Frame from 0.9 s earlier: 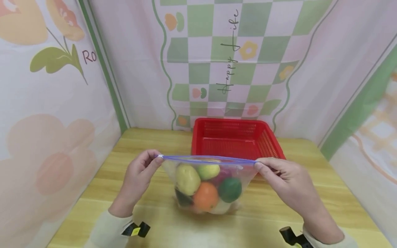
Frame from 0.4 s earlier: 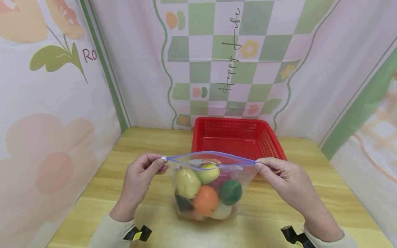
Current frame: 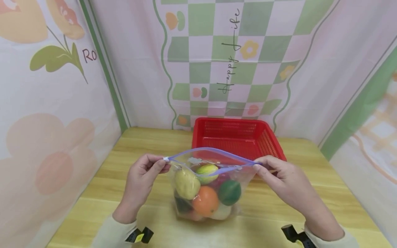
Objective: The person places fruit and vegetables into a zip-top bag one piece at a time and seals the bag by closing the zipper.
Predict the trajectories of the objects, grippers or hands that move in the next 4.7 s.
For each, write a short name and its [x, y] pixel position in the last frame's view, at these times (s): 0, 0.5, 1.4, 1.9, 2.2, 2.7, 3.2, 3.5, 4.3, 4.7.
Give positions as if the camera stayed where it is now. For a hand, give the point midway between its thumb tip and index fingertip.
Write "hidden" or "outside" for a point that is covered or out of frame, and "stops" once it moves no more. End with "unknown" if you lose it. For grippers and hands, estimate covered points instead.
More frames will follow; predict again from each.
clear zip-top bag of fruit: [208, 187] [207, 187] [207, 188] [207, 188] [207, 189] [205, 191] [204, 191] [203, 191] stops
left hand: [172, 161] [173, 162] [174, 164] [173, 165] [174, 164] [170, 162] [167, 162] [165, 162] [160, 164] unknown
right hand: [262, 169] [247, 160] [178, 162] [176, 162] [180, 163] [197, 161] [217, 163] [223, 164] [229, 167] [232, 168]

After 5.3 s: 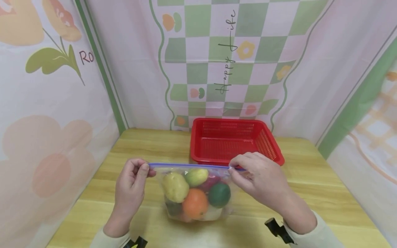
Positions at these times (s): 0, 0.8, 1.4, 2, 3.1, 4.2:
clear zip-top bag of fruit: [197, 192] [195, 193] [192, 193] [166, 196] [165, 185] [158, 178]
left hand: [155, 166] [153, 167] [158, 170] [135, 161] [153, 178] [144, 164]
right hand: [240, 170] [248, 173] [241, 170] [214, 167] [190, 180] [180, 179]

